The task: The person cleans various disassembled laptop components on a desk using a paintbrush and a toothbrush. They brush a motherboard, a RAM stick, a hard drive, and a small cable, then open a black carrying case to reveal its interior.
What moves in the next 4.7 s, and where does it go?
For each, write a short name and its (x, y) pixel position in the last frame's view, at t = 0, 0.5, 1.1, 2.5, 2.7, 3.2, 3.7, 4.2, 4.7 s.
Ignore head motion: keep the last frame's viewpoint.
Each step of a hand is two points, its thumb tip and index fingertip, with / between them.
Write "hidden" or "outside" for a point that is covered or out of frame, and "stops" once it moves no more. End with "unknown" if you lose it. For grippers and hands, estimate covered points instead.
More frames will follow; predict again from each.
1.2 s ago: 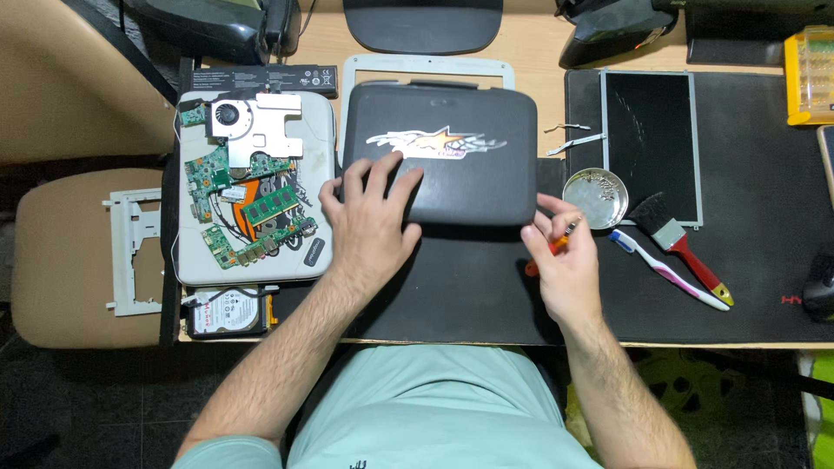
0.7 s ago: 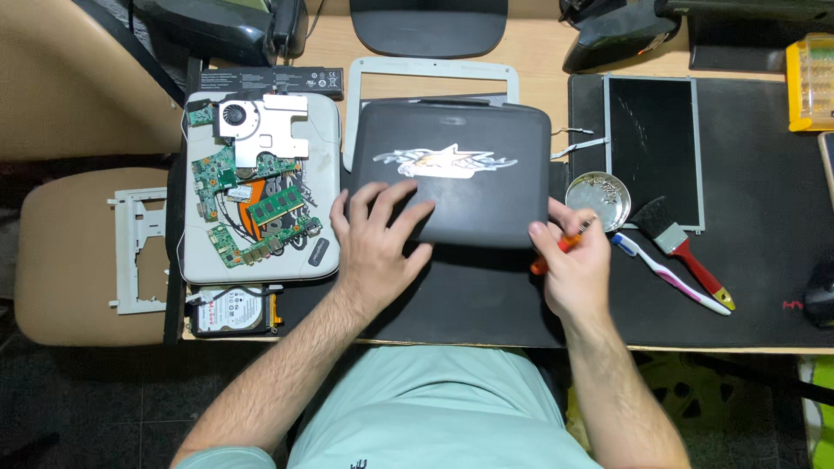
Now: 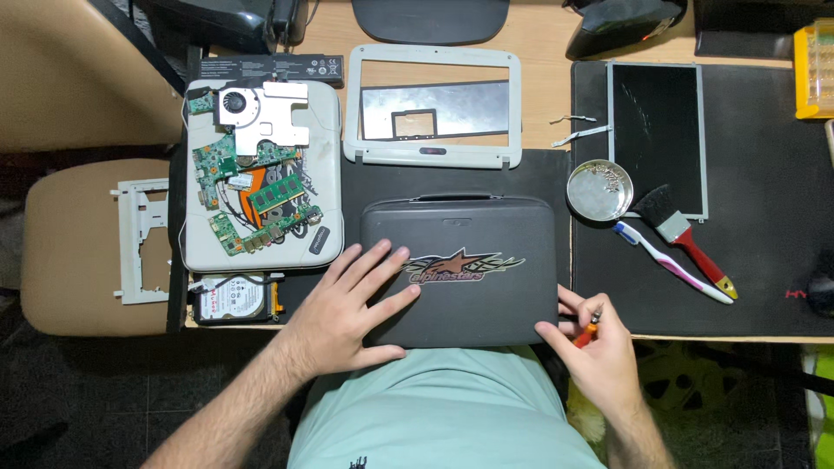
black laptop shell with star sticker: (459, 272) (466, 270) (468, 266) (452, 197) stops
orange-handled screwdriver: (586, 334) (590, 343) (595, 335) (586, 279) (577, 272) (561, 278) stops
cooling fan with silver heatsink plate: (263, 115) (263, 115) (263, 115) (263, 115) (263, 115) (263, 115) (263, 115) (269, 121) (233, 116)
left hand: (409, 354)/(417, 291) (407, 359)/(409, 291) (401, 338)/(404, 268) (428, 306)/(419, 258) (423, 307)/(408, 272) (388, 323)/(376, 322) (245, 234)/(214, 222) (265, 170)/(247, 96) (252, 166)/(199, 91)
right hand: (544, 328)/(585, 331) (546, 348)/(592, 345) (545, 338)/(589, 332) (566, 283)/(584, 268) (572, 274)/(579, 244) (478, 300)/(482, 297) (427, 322)/(425, 320) (415, 320)/(416, 317) (416, 321)/(414, 320)

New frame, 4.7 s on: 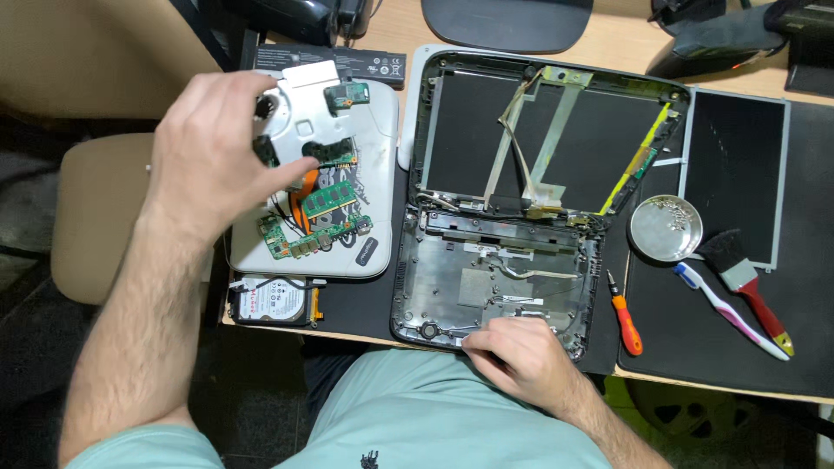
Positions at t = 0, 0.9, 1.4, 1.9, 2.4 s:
cooling fan with silver heatsink plate: (300, 112) (505, 330) (492, 318) (482, 271) (440, 266)
left hand: (316, 167)/(275, 87) (457, 332)/(464, 324) (442, 325)/(453, 315) (408, 293)/(409, 284) (393, 295)/(388, 291)
right hand: (469, 347)/(468, 345) (529, 368)/(532, 341) (508, 369)/(512, 329) (493, 310)/(494, 278) (449, 298)/(440, 266)

